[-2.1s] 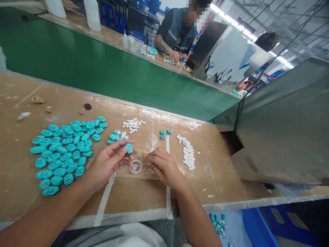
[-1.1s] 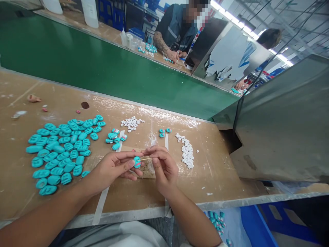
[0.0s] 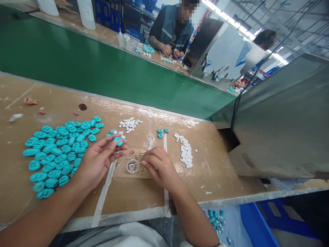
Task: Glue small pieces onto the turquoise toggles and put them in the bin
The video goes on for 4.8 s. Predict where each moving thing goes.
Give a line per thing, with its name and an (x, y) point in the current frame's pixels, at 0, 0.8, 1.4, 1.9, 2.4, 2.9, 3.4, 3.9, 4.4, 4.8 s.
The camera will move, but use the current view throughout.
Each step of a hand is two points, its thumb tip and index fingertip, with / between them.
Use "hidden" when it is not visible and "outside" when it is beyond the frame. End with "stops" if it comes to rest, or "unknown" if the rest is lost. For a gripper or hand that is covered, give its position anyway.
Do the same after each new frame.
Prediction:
turquoise toggle: (119, 141) (124, 147) (125, 149) (134, 160) (135, 160) (134, 160) (134, 163) (133, 169) (132, 157) (122, 137)
thin wooden glue stick: (139, 162) (146, 153) stops
small white piece: hidden hidden (170, 141) (141, 159) (137, 162) (136, 163) (136, 165) (133, 170) (132, 159) hidden
left hand: (123, 142)/(122, 138) (127, 148)/(127, 142) (127, 149)/(129, 144) (137, 162)/(140, 152) (136, 163)/(139, 155) (137, 166)/(139, 154) (136, 166)/(143, 155) (134, 170)/(142, 171) (131, 157)/(138, 153) (111, 147)/(124, 141)
right hand: (141, 164)/(139, 167) (178, 142)/(174, 143) (170, 139)/(168, 141) (142, 160)/(143, 158) (139, 163)/(136, 161) (138, 165)/(134, 163) (137, 165)/(138, 164) (135, 172)/(129, 159) (146, 157)/(146, 145) (162, 138)/(159, 135)

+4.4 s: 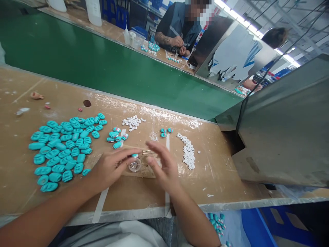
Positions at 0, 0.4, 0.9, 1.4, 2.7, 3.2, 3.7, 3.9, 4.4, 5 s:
turquoise toggle: (135, 156) (126, 135) hidden hidden hidden hidden hidden hidden hidden hidden
turquoise toggle: (163, 135) (163, 134) (148, 155) (124, 143) (136, 155) (136, 156) (137, 156) (133, 151) (124, 140) (126, 142)
left hand: (134, 155)/(141, 152) (115, 144)/(128, 139) (138, 165)/(142, 147) (125, 141)/(127, 137) (141, 160)/(143, 150) (141, 160)/(144, 151) (142, 162)/(144, 152) (138, 153)/(138, 145) (130, 142)/(128, 135) (131, 145)/(129, 137)
right hand: (150, 156)/(150, 144) (166, 138)/(163, 135) (145, 160)/(144, 157) (144, 168)/(141, 164) (158, 151)/(155, 155) (157, 153)/(154, 156) (156, 157)/(151, 159) (160, 155)/(156, 157) (173, 141)/(170, 135) (183, 138)/(179, 139)

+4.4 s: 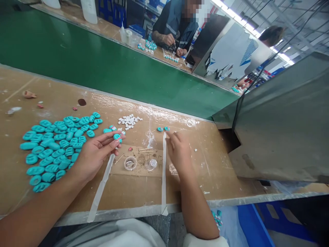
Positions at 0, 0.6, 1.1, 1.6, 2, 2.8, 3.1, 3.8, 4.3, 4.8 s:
turquoise toggle: (118, 138) (120, 141) (133, 157) (132, 157) (131, 159) (132, 162) (119, 139) hidden hidden hidden
turquoise toggle: (160, 129) (160, 129) (160, 129) (160, 129) (160, 129) (160, 129) (160, 129) (135, 154) (119, 142) (121, 145)
thin wooden glue stick: (146, 150) (146, 150) (146, 150) (146, 150) (146, 150) (146, 150) (146, 150) hidden hidden (138, 157)
small white piece: hidden hidden (139, 160) (133, 162) (133, 162) (132, 164) hidden hidden hidden hidden
left hand: (124, 140)/(122, 133) (125, 143)/(124, 135) (136, 162)/(137, 153) (134, 163)/(136, 153) (135, 164)/(134, 155) (132, 161)/(136, 158) (117, 148)/(123, 149) (135, 158)/(139, 148) (120, 140)/(124, 134) (123, 145)/(125, 139)
right hand: (169, 139)/(166, 133) (179, 136)/(176, 138) (141, 163)/(134, 163) (136, 161)/(130, 162) (133, 164)/(138, 151) (135, 167)/(132, 152) (163, 134)/(162, 127) (136, 159)/(134, 152) (136, 166)/(131, 160) (145, 154)/(140, 158)

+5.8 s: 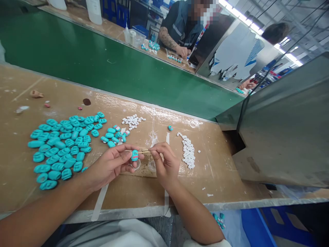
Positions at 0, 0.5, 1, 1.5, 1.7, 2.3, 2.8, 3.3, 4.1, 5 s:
turquoise toggle: (135, 156) (136, 156) (124, 139) (130, 145) (129, 145) (135, 154) (137, 158) (138, 162) (134, 171) hidden
turquoise toggle: (170, 128) (170, 128) (170, 128) (170, 128) (170, 128) (170, 128) (170, 128) (170, 128) (170, 128) (160, 140)
small white piece: hidden hidden hidden hidden hidden (145, 152) (140, 159) (140, 163) (134, 173) hidden
left hand: (136, 154)/(139, 151) (137, 155)/(139, 150) (121, 141)/(126, 135) (129, 148)/(130, 141) (130, 148)/(130, 141) (139, 159)/(140, 151) (141, 164)/(141, 152) (139, 166)/(145, 155) (134, 173)/(145, 173) unknown
right hand: (154, 151)/(149, 154) (157, 152)/(152, 153) (147, 156)/(145, 147) (180, 136)/(175, 138) (180, 138)/(175, 139) (149, 157)/(142, 155) (145, 162)/(138, 162) (140, 166)/(141, 164) (138, 178)/(133, 162) (164, 138)/(159, 131)

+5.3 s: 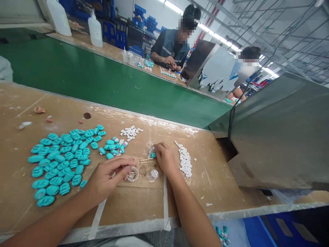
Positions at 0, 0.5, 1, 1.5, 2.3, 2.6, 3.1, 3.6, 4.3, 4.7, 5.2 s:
turquoise toggle: (153, 155) (155, 149) (133, 173) (113, 145) (128, 160) (131, 163) (133, 165) (133, 165) (123, 151) (125, 151) (127, 154)
thin wooden glue stick: (147, 161) (147, 161) hidden hidden (148, 160) (146, 161) (144, 163) (143, 163) (143, 170) (146, 162) (146, 162)
left hand: (131, 166)/(136, 166) (131, 164)/(135, 164) (136, 172)/(142, 166) (117, 146)/(118, 139) (134, 162)/(135, 156) (137, 168)/(138, 159) (139, 170)/(140, 162) (138, 170)/(139, 162) (129, 152)/(128, 148) (128, 152)/(128, 147) (131, 155)/(130, 148)
right hand: (158, 150)/(151, 147) (154, 154)/(151, 150) (136, 177)/(128, 177) (138, 176)/(135, 170) (159, 158)/(156, 161) (156, 160)/(152, 163) (153, 161)/(149, 165) (152, 162)/(148, 165) (146, 167)/(141, 172) (170, 145)/(169, 142) (177, 143)/(173, 147)

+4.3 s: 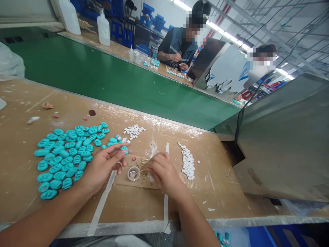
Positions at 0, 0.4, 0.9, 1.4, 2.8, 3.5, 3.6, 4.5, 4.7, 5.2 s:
turquoise toggle: (124, 150) (126, 150) (127, 152) (134, 162) (135, 183) (84, 151) (64, 154) (58, 177) (63, 173) hidden
thin wooden glue stick: (144, 170) (148, 161) (148, 161) (148, 161) (148, 161) (148, 161) (148, 161) (148, 161) (148, 161) hidden
small white piece: hidden hidden hidden (149, 163) (135, 186) (85, 156) hidden hidden hidden hidden
handful of turquoise toggles: (114, 142) (114, 142) (114, 142) (114, 142) (114, 142) (114, 142) (114, 142) (103, 152) (102, 143) (81, 171)
left hand: (130, 151)/(130, 147) (130, 151)/(130, 146) (133, 155)/(132, 148) (137, 169)/(139, 156) (135, 185)/(141, 182) (85, 150)/(87, 144) (66, 154)/(68, 148) (61, 168)/(62, 159) (63, 165)/(66, 157) (84, 159)/(81, 154)
right hand: (147, 168)/(142, 172) (173, 146)/(172, 142) (181, 144)/(176, 148) (151, 165)/(149, 163) (132, 193)/(132, 172) (135, 165)/(131, 149) (117, 169)/(115, 144) (102, 164)/(98, 158) (98, 156)/(92, 149) (80, 189)/(78, 170)

